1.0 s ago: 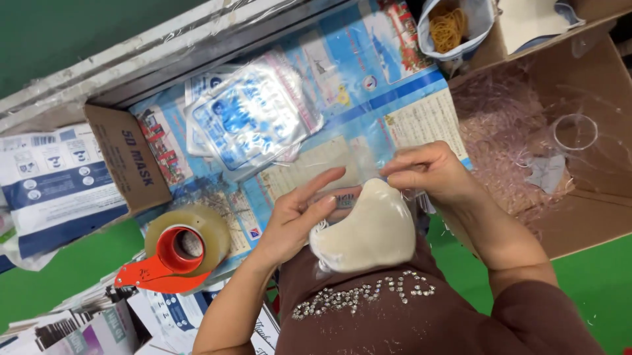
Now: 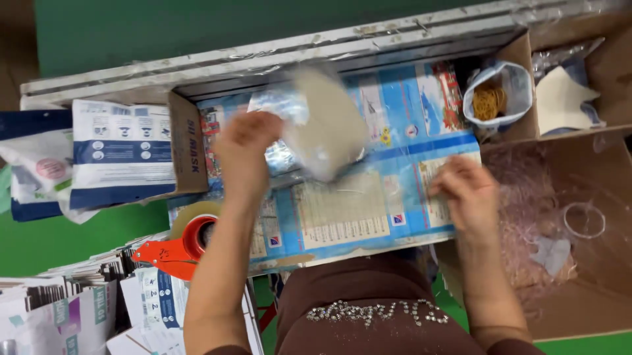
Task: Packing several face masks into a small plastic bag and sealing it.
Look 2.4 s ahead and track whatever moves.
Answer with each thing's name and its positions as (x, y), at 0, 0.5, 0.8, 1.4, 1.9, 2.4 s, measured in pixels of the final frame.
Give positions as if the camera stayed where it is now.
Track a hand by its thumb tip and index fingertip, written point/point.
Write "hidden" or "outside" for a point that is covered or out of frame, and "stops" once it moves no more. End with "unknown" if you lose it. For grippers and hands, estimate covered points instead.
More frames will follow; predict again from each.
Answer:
clear bag of cream face masks: (324, 123) (106, 9) (106, 9) (106, 9) (106, 9) hidden
stack of clear plastic bags with blue print: (276, 133) (295, 139) (303, 144) (298, 139) stops
left hand: (276, 127)/(269, 115) (351, 194)/(349, 169) (310, 193)/(318, 165) (374, 209)/(385, 196) (412, 210)/(414, 206) (409, 206)/(412, 203)
right hand: (455, 170)/(458, 159) (406, 164)/(408, 157) (366, 175)/(373, 147) (390, 142)/(391, 133) (398, 144)/(401, 136) (348, 50)/outside

